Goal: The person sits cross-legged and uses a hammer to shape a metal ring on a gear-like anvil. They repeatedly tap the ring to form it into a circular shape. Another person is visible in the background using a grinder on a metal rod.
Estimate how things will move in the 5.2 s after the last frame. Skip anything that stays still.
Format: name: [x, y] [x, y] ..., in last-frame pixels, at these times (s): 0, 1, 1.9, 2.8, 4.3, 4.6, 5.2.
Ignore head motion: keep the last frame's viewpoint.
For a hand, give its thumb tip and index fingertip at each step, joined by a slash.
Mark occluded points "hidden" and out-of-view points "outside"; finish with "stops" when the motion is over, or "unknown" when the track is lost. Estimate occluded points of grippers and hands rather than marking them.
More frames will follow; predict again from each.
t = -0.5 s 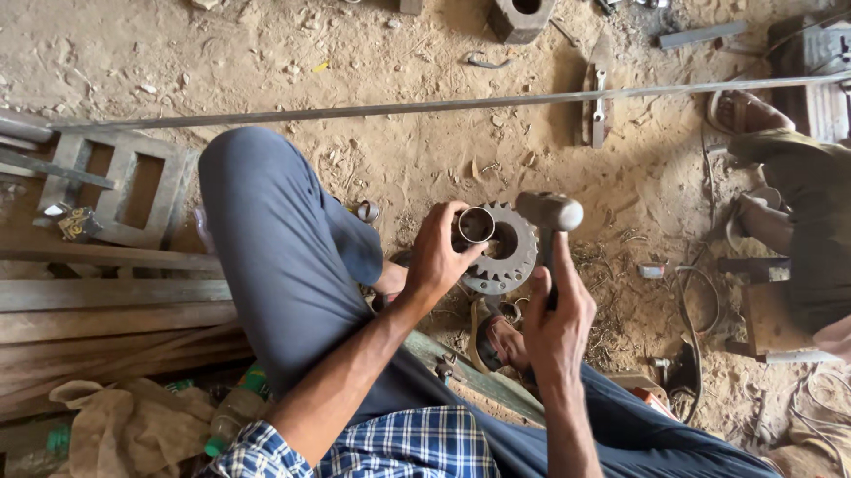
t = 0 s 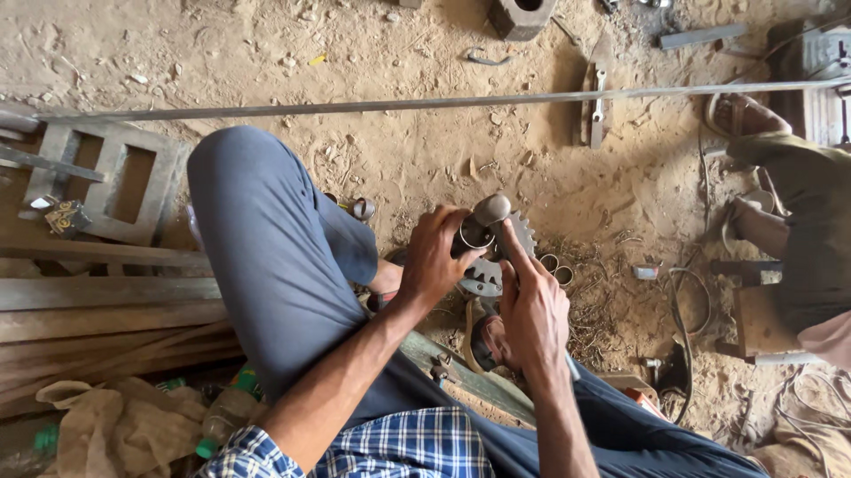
ball-peen hammer: [493, 215] [521, 245] [526, 261] [525, 260] [517, 233] [532, 223] [520, 239]
left hand: [482, 250]/[467, 212] [480, 243]/[464, 204] [478, 263]/[455, 212] [473, 242]/[441, 194] [477, 261]/[467, 193] [477, 256]/[465, 191] [472, 255]/[466, 204]
right hand: [505, 264]/[510, 222] [528, 295]/[536, 248] [524, 308]/[539, 268] [527, 308]/[541, 271] [519, 279]/[531, 238] [534, 279]/[549, 237] [523, 283]/[536, 245]

